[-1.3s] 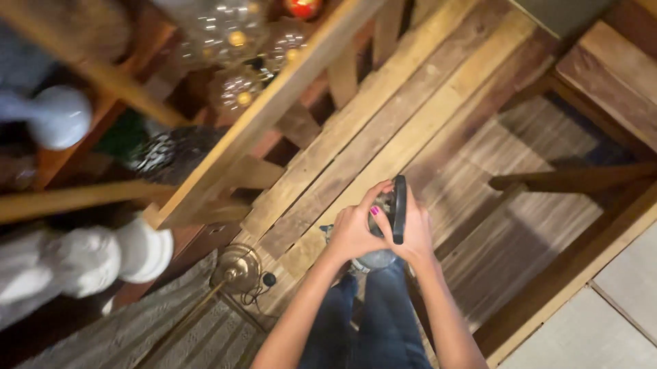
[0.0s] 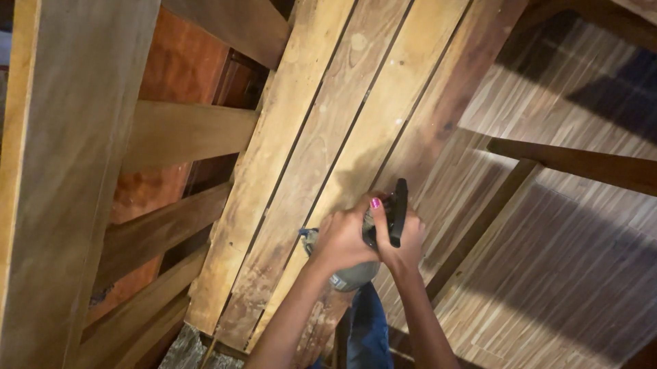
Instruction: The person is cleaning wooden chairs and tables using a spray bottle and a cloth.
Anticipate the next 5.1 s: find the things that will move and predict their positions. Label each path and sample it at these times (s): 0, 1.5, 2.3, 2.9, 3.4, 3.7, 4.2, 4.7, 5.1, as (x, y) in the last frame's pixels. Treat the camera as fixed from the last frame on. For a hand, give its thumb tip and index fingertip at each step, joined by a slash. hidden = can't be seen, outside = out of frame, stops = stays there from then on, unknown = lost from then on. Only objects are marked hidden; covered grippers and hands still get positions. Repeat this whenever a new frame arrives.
clear spray bottle with black trigger: (374, 244) (240, 358) outside outside outside outside outside outside outside
gray-green patterned cloth: (334, 234) (198, 356) outside outside outside outside outside outside outside
left hand: (389, 253)/(383, 193) outside/(243, 316) outside/(297, 342) outside outside outside outside outside outside
right hand: (376, 201)/(385, 201) (222, 327)/(251, 310) (281, 355)/(303, 341) outside outside outside outside outside outside

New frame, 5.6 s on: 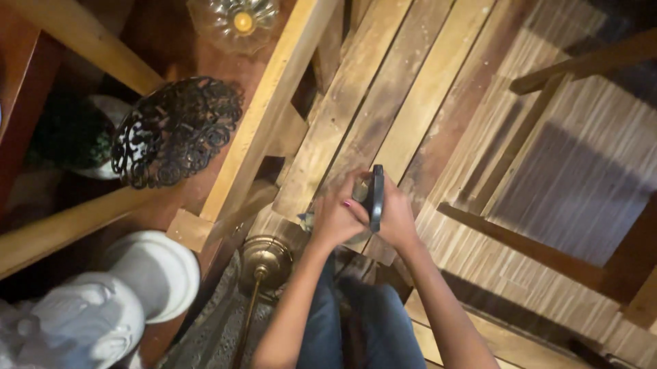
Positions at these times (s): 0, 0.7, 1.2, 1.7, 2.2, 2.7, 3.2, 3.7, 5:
clear spray bottle with black trigger: (368, 211) (461, 152) (460, 146) (417, 194) (477, 189) (448, 230) (431, 226) (465, 144) (514, 150)
gray-green patterned cloth: (335, 207) (418, 160) (411, 170) (383, 231) (470, 226) (451, 249) (433, 245) (471, 164) (522, 165)
left hand: (370, 209)/(364, 166) (439, 157)/(423, 91) (449, 145)/(391, 92) (401, 210)/(345, 170) (466, 188)/(410, 214) (442, 232)/(400, 248) (423, 217)/(385, 244) (448, 130)/(420, 158) (492, 138)/(471, 173)
right hand: (345, 203)/(366, 176) (427, 163)/(433, 102) (429, 180)/(406, 101) (398, 227)/(363, 161) (480, 219)/(424, 193) (454, 249)/(412, 245) (435, 245)/(393, 238) (450, 171)/(425, 165) (510, 182)/(476, 180)

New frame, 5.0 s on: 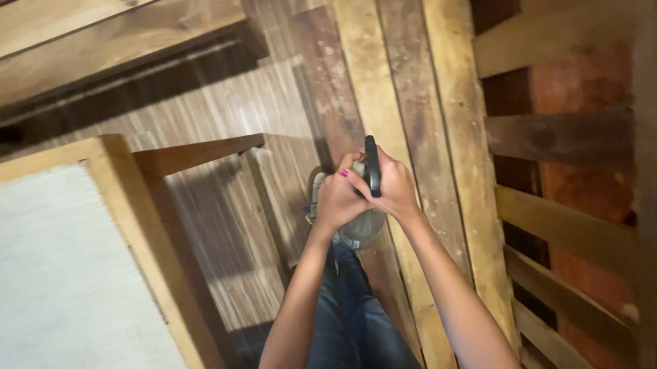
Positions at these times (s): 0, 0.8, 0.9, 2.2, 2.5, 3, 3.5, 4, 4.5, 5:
clear spray bottle with black trigger: (366, 200) (547, 319) (571, 360) outside outside (447, 337) (385, 367) (407, 353) outside outside
gray-green patterned cloth: (333, 201) (539, 289) (575, 333) outside (471, 354) (484, 320) (414, 346) (436, 330) (509, 354) outside
left hand: (383, 196)/(363, 158) (552, 315)/(593, 288) (580, 358)/(628, 342) outside outside (449, 368)/(479, 361) outside (398, 368)/(423, 367) outside outside
right hand: (342, 174)/(361, 153) (540, 295)/(578, 290) (570, 337)/(611, 339) outside outside (488, 346)/(472, 352) outside (445, 366)/(432, 362) outside outside

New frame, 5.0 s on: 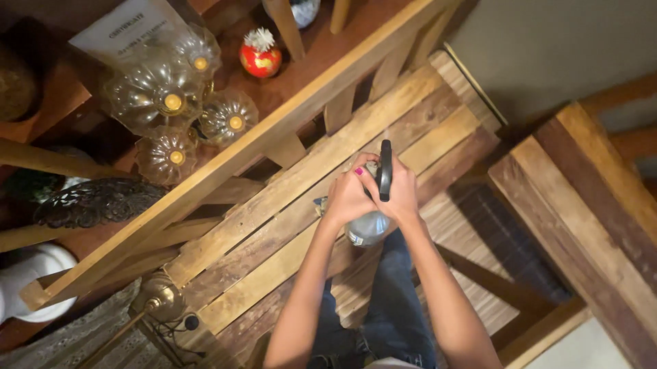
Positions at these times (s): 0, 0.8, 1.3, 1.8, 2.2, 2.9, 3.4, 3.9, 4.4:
clear spray bottle with black trigger: (376, 199) (482, 112) (404, 141) (360, 199) (314, 252) (208, 327) (195, 337) (216, 317) (249, 294)
gray-green patterned cloth: (339, 199) (451, 110) (376, 163) (346, 223) (306, 276) (209, 350) (201, 358) (213, 347) (244, 319)
left hand: (385, 197)/(378, 159) (496, 105)/(484, 69) (399, 132)/(375, 111) (364, 188)/(327, 178) (306, 241)/(277, 237) (199, 317)/(172, 313) (192, 325)/(165, 327) (209, 313)/(181, 313) (247, 284)/(216, 284)
right hand: (359, 171)/(376, 158) (467, 80)/(479, 75) (376, 133)/(378, 109) (330, 203)/(325, 177) (284, 264)/(277, 238) (182, 343)/(171, 316) (174, 356)/(166, 325) (197, 329)/(188, 302) (221, 302)/(221, 278)

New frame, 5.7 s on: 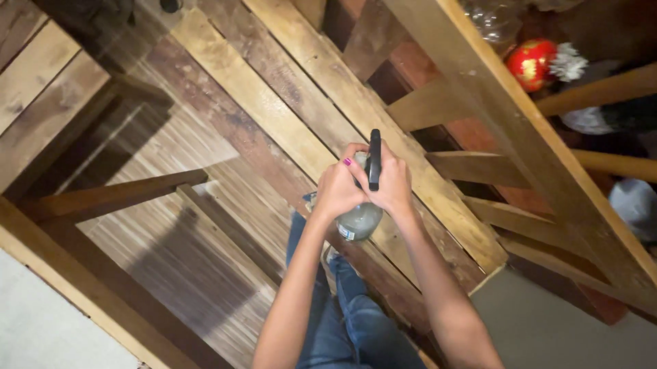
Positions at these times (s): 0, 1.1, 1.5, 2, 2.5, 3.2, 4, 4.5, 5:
clear spray bottle with black trigger: (366, 193) (354, 151) (410, 212) (406, 249) (409, 266) (421, 278) (475, 310) (456, 309) (489, 335)
gray-green patterned cloth: (333, 191) (324, 149) (382, 208) (375, 247) (378, 263) (401, 270) (455, 297) (436, 296) (480, 325)
left hand: (375, 188)/(366, 151) (344, 134)/(358, 113) (419, 206)/(417, 174) (416, 240)/(411, 210) (407, 253)/(420, 234) (431, 276)/(437, 250) (483, 311)/(497, 288) (459, 307)/(470, 284) (500, 337)/(520, 318)
right hand: (347, 163)/(366, 147) (339, 136)/(358, 123) (396, 189)/(416, 175) (394, 224)/(413, 209) (397, 246)/(420, 235) (420, 254)/(433, 249) (477, 288)/(492, 285) (459, 286)/(469, 281) (489, 316)/(507, 312)

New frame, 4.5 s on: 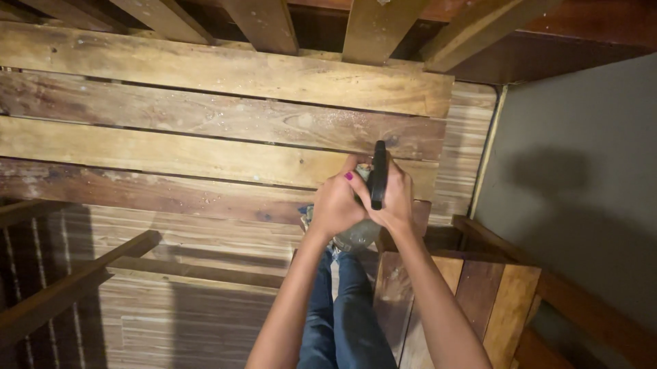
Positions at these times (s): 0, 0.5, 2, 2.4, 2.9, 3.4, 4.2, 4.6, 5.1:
clear spray bottle with black trigger: (368, 203) (393, 210) outside outside outside outside outside outside outside
gray-green patterned cloth: (331, 206) (352, 212) outside outside outside outside outside outside outside
left hand: (372, 196)/(365, 159) (397, 207)/(398, 160) outside outside outside outside outside outside outside
right hand: (347, 173)/(365, 156) (369, 189)/(400, 163) outside outside outside outside outside outside outside

